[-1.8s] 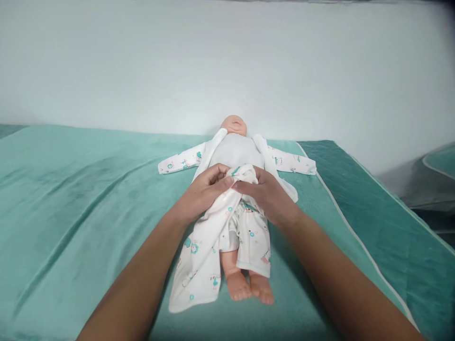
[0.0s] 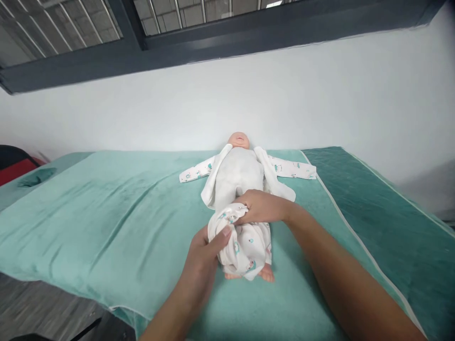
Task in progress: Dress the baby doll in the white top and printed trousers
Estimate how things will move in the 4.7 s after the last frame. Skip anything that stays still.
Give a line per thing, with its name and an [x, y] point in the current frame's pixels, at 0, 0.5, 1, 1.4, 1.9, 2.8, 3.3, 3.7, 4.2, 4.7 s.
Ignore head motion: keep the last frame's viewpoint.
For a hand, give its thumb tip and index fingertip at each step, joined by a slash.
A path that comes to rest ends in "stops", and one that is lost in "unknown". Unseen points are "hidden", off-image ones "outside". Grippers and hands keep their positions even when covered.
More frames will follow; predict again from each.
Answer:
white printed baby trousers: [242, 241] [253, 261] [241, 262] [241, 259] [240, 256] [232, 251] [239, 249] [239, 244] [233, 226] [232, 225]
left hand: [233, 225]/[238, 231] [247, 270]/[243, 249] [215, 265]/[212, 274] [227, 263]/[220, 253] [227, 270]/[229, 250] [207, 229]/[205, 222] [227, 258]/[226, 248] [225, 237]/[219, 235] [205, 200]/[203, 197] [207, 197]/[206, 194]
right hand: [231, 225]/[236, 224] [241, 237]/[243, 234] [237, 240]/[246, 236] [236, 238]/[245, 233] [237, 232]/[243, 229] [231, 243]/[243, 232] [237, 223]/[239, 221] [241, 219]/[236, 215] [236, 207]/[231, 205] [233, 217]/[233, 215]

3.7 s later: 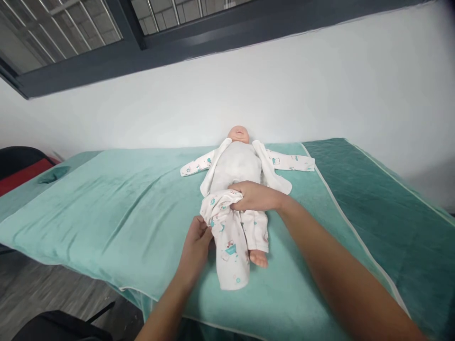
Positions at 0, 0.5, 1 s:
white printed baby trousers: [232, 231] [228, 216] [228, 215]
left hand: [218, 225]/[214, 224] [203, 192]/[201, 190] [205, 189]/[204, 187]
right hand: [235, 209]/[230, 205] [230, 198]/[226, 197] [227, 207]/[227, 205]

